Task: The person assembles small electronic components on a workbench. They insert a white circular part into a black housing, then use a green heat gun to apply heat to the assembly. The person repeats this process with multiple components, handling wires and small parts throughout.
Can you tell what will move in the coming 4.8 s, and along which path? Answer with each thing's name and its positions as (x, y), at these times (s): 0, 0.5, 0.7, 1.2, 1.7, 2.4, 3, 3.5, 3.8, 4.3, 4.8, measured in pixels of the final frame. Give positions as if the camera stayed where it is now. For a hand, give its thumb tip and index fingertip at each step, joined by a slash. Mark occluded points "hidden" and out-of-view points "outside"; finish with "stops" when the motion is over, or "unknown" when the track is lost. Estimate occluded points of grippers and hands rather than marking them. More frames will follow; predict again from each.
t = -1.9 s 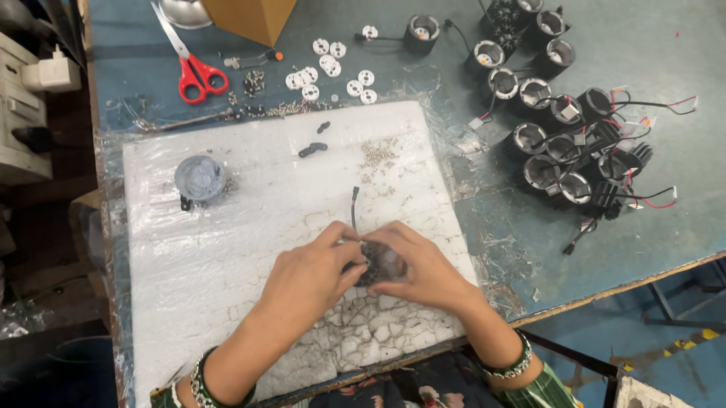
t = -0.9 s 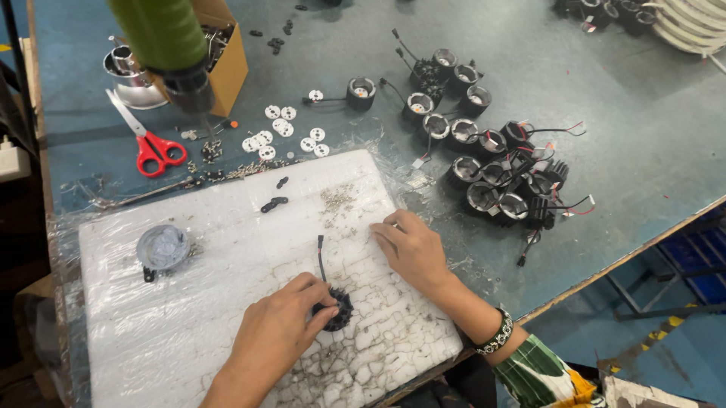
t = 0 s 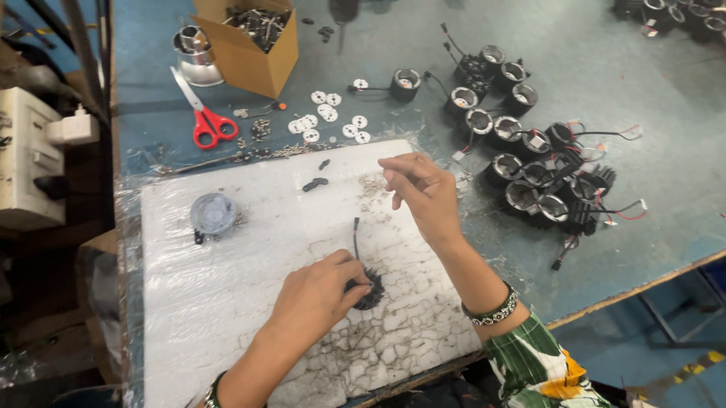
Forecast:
black finned housing with cable: (366, 289) (370, 287) (369, 289) (371, 288) (361, 293) (369, 292) (367, 290) (362, 289) (380, 289) (391, 281) (394, 279)
green electric screwdriver: (344, 9) (344, 9) (344, 9) (243, 51) (247, 64) (448, 47) (337, 14) outside (538, 167) (525, 237) (516, 233)
left hand: (366, 291)/(358, 286) (364, 292)/(358, 288) (363, 293)/(355, 288) (360, 291)/(353, 287) (354, 295)/(345, 289) (358, 298)/(349, 294) (349, 298)/(342, 293) (342, 298)/(334, 297) (355, 293)/(347, 291) (363, 280)/(359, 279) (366, 278)/(361, 274)
right hand: (390, 177)/(384, 166) (351, 130)/(349, 113) (319, 128)/(314, 103) (263, 128)/(251, 106) (271, 162)/(258, 143) (412, 150)/(400, 130) (360, 70)/(315, 64) outside (661, 189)/(529, 146) (624, 265)/(530, 184) (623, 263)/(518, 178)

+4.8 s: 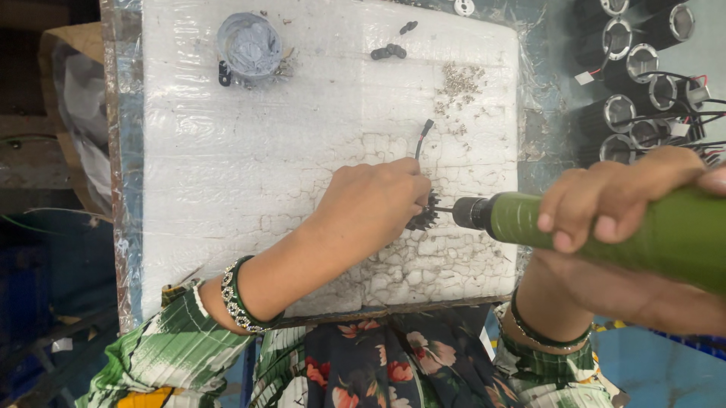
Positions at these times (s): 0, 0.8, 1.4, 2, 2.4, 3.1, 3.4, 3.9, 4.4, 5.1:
black finned housing with cable: (422, 209) (430, 208) (430, 209) (396, 201) stops
green electric screwdriver: (624, 227) (607, 198) (609, 207) (707, 222) outside outside outside outside outside outside
left hand: (418, 211)/(414, 205) (417, 206)/(412, 202) (416, 214)/(414, 206) (427, 200)/(423, 187) (445, 142)/(446, 134) (451, 160)/(458, 153) (426, 156)/(433, 149) (420, 147)/(425, 138) (443, 138)/(444, 127) (438, 127)/(442, 118)
right hand: outside/(705, 180) outside/(615, 145) outside/(613, 171) outside outside outside outside/(694, 179) outside outside outside/(723, 4)

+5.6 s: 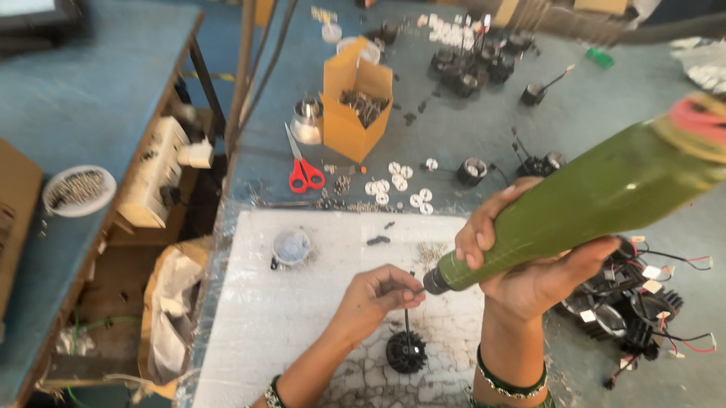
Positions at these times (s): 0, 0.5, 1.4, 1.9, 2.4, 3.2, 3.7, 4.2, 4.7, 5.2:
black finned housing with cable: (406, 351) (406, 351) (406, 351) (406, 351) (415, 366) (413, 366) (410, 368) (412, 371) (420, 367) (423, 366)
green electric screwdriver: (579, 198) (602, 218) (586, 224) (587, 249) (589, 322) (556, 295) (596, 308) (594, 310) (589, 301) (590, 316)
left hand: (410, 294)/(415, 286) (405, 327)/(413, 308) (408, 294)/(411, 275) (405, 357)/(417, 289) outside/(423, 364) outside/(430, 361) outside/(433, 380) outside/(428, 394) outside/(431, 362) (412, 406)/(431, 361)
right hand: (636, 247)/(512, 204) (701, 326)/(536, 260) (666, 259)/(519, 214) (718, 312)/(568, 236) outside/(541, 311) outside/(456, 317) outside/(538, 348) outside/(540, 342) (693, 379)/(530, 301) (655, 382)/(517, 308)

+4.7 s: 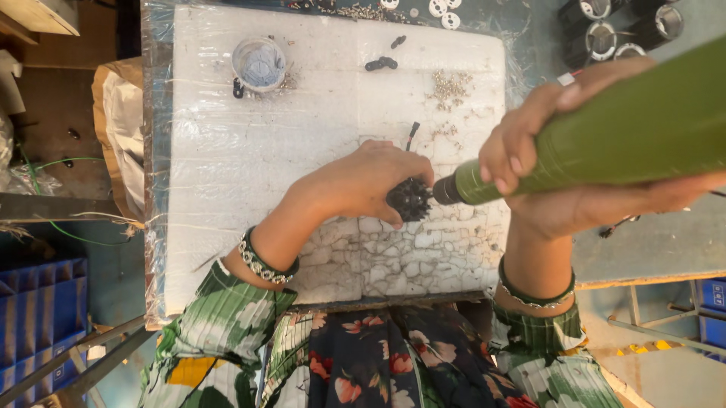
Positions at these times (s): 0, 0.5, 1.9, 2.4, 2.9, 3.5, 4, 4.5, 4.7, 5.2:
black finned housing with cable: (410, 198) (414, 198) (405, 192) (533, 71) outside outside outside outside outside outside
green electric screwdriver: (613, 130) (609, 148) outside stops
left hand: (400, 228)/(428, 187) (404, 224)/(427, 186) (413, 227)/(446, 185) (400, 217)/(421, 160) (392, 204)/(413, 152) (398, 205)/(417, 150) (400, 205)/(420, 151) (396, 201)/(416, 149) (386, 207)/(408, 156) (387, 222)/(410, 167)
right hand: outside/(573, 110) (694, 193)/(549, 122) (458, 185)/(419, 163) (526, 80)/(564, 47) outside outside outside outside outside (546, 62)/(613, 17)

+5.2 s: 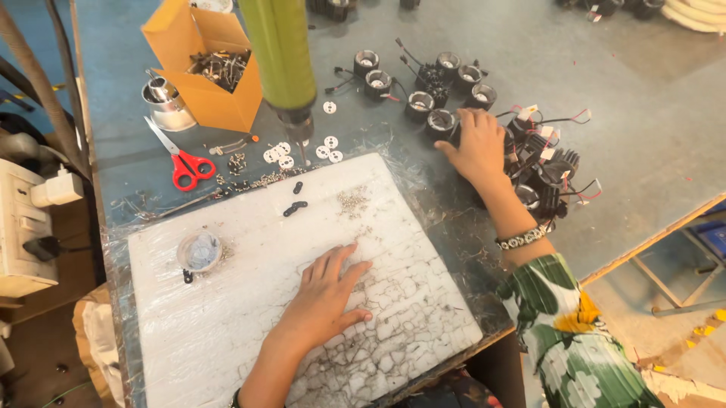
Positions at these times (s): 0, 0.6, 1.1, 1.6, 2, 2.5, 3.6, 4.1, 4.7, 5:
black housing with white connector wire: (441, 125) (445, 177) (401, 290) (371, 305) (377, 307) (402, 299) (415, 293) (435, 295) (439, 308) (434, 297)
left hand: (370, 319)/(369, 261) (373, 329)/(371, 276) (383, 311)/(384, 297) (365, 309)/(369, 296) (372, 316)/(374, 292) (403, 322)/(407, 309) (428, 320)/(428, 309) (439, 338)/(442, 330) (449, 339)/(444, 319) (452, 337)/(441, 316)
right hand: (431, 140)/(455, 97) (435, 209)/(462, 165) (388, 336)/(424, 298) (371, 347)/(395, 294) (376, 356)/(400, 297) (390, 349)/(415, 298) (404, 336)/(420, 287) (415, 331)/(457, 294) (420, 346)/(445, 299) (419, 328)/(437, 287)

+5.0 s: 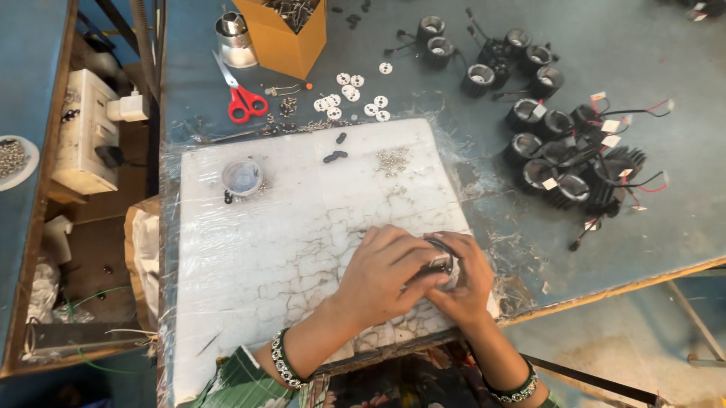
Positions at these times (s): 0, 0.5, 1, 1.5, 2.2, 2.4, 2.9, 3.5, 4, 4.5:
black housing with white connector wire: (439, 264) (433, 277) (411, 293) (404, 292) (394, 291) (395, 290) (404, 281) (411, 289) (417, 289) (420, 289)
left hand: (442, 280)/(436, 258) (431, 283)/(425, 268) (411, 290)/(411, 280) (401, 289)/(404, 284) (395, 302)/(390, 294) (396, 301)/(391, 289) (397, 285)/(393, 274) (404, 289)/(404, 278) (398, 275)/(401, 260) (412, 287)/(413, 272)
right hand: (414, 274)/(439, 236) (407, 287)/(431, 247) (394, 310)/(402, 262) (380, 311)/(405, 254) (399, 353)/(409, 342) (400, 347)/(409, 334) (387, 305)/(405, 252) (389, 313)/(412, 266) (397, 307)/(426, 270) (399, 303)/(435, 274)

